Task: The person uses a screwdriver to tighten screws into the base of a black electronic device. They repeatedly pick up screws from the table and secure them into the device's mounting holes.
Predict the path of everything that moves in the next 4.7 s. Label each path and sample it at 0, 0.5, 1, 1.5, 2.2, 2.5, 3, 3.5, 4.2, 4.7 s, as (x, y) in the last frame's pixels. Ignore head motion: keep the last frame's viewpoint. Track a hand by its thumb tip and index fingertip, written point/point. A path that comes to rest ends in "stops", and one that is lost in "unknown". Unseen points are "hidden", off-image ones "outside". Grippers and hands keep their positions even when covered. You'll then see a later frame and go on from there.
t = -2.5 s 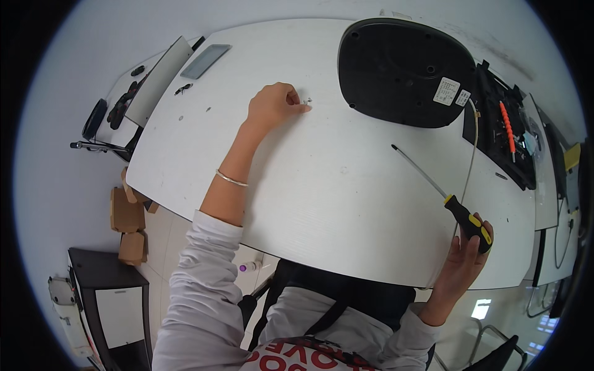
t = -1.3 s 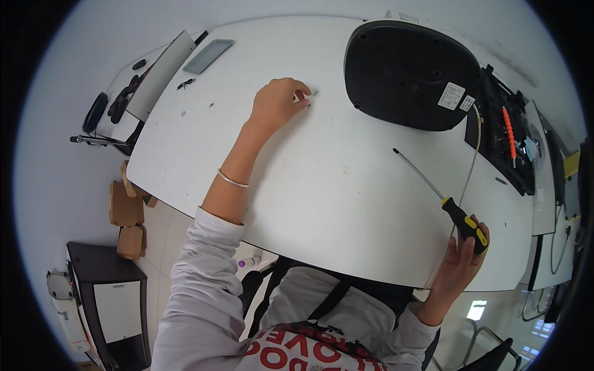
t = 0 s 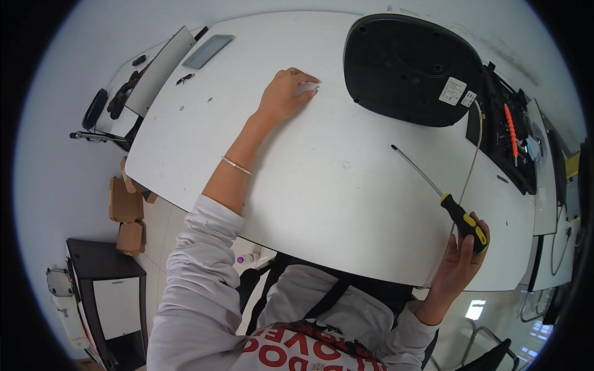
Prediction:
black and yellow screwdriver: (449, 202) (450, 206) (517, 176) (506, 150) (502, 146) (507, 144) (511, 143) (513, 137) (507, 131) (515, 137)
left hand: (311, 92)/(314, 83) (311, 94)/(315, 84) (373, 76)/(396, 54) (448, 82)/(468, 47) (455, 80)/(472, 51) (455, 82)/(473, 50) (454, 80)/(473, 49) (461, 84)/(473, 50) (473, 87)/(476, 53) (469, 83)/(475, 54)
right hand: (472, 236)/(480, 219) (476, 242)/(483, 224) (523, 234)/(532, 220) (497, 199)/(518, 194) (469, 187)/(504, 176) (487, 182)/(524, 178) (490, 179)/(517, 168) (500, 171)/(528, 166) (486, 181)/(509, 168) (513, 194)/(520, 170)

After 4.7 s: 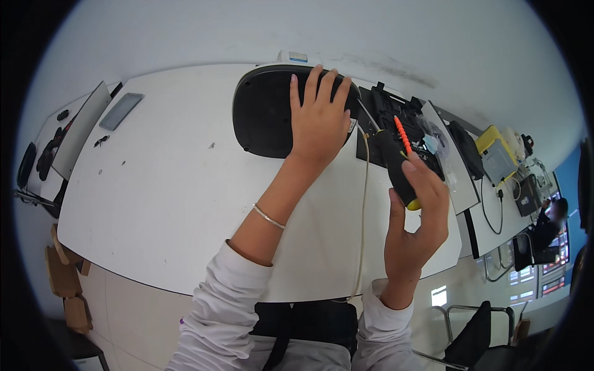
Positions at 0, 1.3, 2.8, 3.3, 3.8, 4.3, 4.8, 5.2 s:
black and yellow screwdriver: (385, 141) (382, 146) (382, 143) (381, 143) (376, 151) (384, 148) stops
left hand: (346, 108)/(349, 81) (393, 145)/(409, 169) (381, 150)/(403, 164) (382, 148)/(406, 161) (373, 147)/(402, 159) (386, 151)/(404, 170) (384, 157)/(402, 165) (377, 151)/(404, 163)
right hand: (399, 188)/(395, 166) (381, 189)/(415, 170) (394, 199)/(396, 182) (391, 201)/(402, 188) (374, 207)/(393, 184) (387, 202)/(409, 184) (380, 201)/(415, 179) (378, 207)/(391, 189)

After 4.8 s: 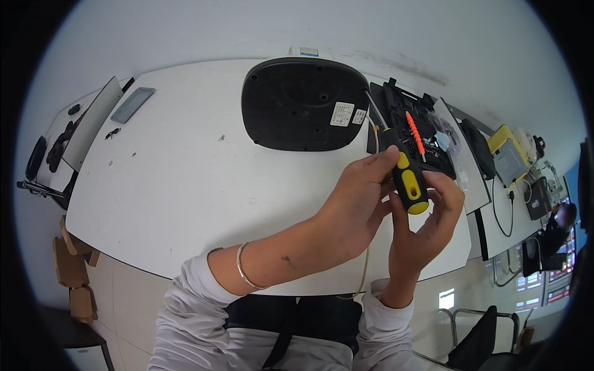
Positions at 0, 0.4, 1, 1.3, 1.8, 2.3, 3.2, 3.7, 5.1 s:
black and yellow screwdriver: (391, 140) (388, 140) (388, 143) (380, 142) (380, 148) (388, 156) (407, 195) (391, 201) (381, 215)
small silver screw: hidden hidden hidden hidden hidden (366, 92) (344, 123) (220, 134) (219, 143)
left hand: (392, 149)/(410, 159) (384, 143)/(412, 157) (384, 154)/(403, 163) (384, 152)/(400, 161) (391, 158)/(406, 165) (395, 164)/(412, 174) (337, 116)/(345, 116) (224, 132)/(222, 131) (215, 149)/(216, 145)
right hand: (388, 195)/(423, 172) (385, 201)/(398, 182) (388, 198)/(400, 179) (387, 202)/(401, 170) (378, 209)/(381, 186) (389, 208)/(395, 198) (427, 248)/(447, 228) (423, 233)/(430, 213) (411, 240)/(418, 220)

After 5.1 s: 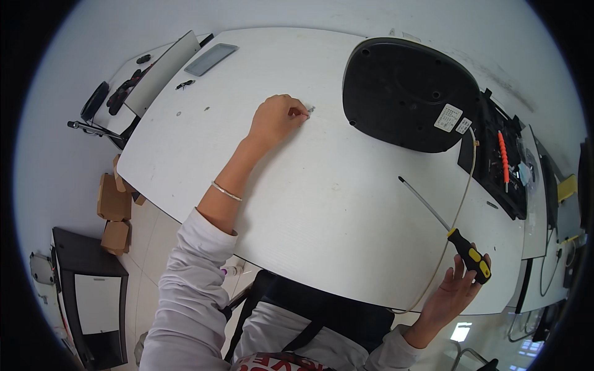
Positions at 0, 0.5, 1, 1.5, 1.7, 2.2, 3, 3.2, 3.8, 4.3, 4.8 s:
left hand: (301, 118)/(303, 115) (306, 114)/(304, 110) (304, 112)/(302, 109) (306, 112)/(302, 110) (305, 112)/(303, 103) (304, 112)/(315, 100) (307, 112)/(312, 106) (308, 112)/(313, 106) (308, 115)/(312, 102) (312, 118)/(316, 107) (315, 117)/(317, 107)

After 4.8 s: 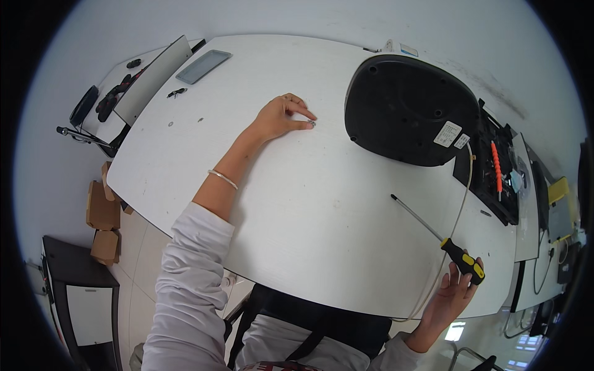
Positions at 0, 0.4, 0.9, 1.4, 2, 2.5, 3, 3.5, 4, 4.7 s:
black and yellow screwdriver: (447, 245) (447, 245) (447, 245) (444, 244) (476, 227) (479, 199) (467, 188) (458, 183) (457, 185) (447, 181)
right hand: (470, 274)/(479, 257) (470, 273)/(479, 257) (470, 273)/(479, 257) (467, 273)/(475, 257) (486, 277)/(497, 261) (489, 250)/(502, 239) (463, 237)/(489, 233) (442, 235)/(464, 233) (437, 238)/(453, 236) (427, 242)/(425, 237)

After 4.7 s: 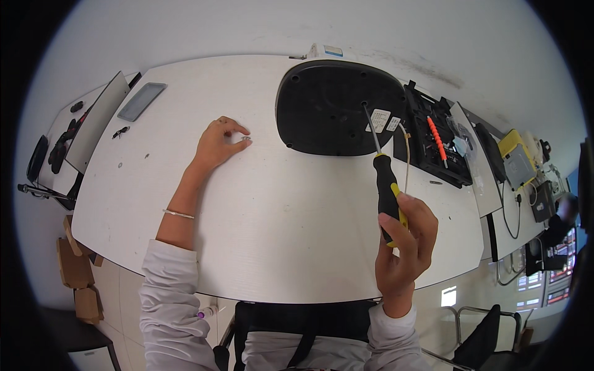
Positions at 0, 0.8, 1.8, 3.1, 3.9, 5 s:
black and yellow screwdriver: (382, 163) (386, 165) (391, 165) (397, 162) (391, 158) (398, 159)
left hand: (248, 143)/(245, 135) (302, 116)/(281, 91) unknown
right hand: (378, 222)/(374, 218) (371, 219)/(378, 222) (392, 214)/(396, 217) (396, 210)/(418, 205) (394, 212)/(405, 200) (395, 205)/(413, 205)

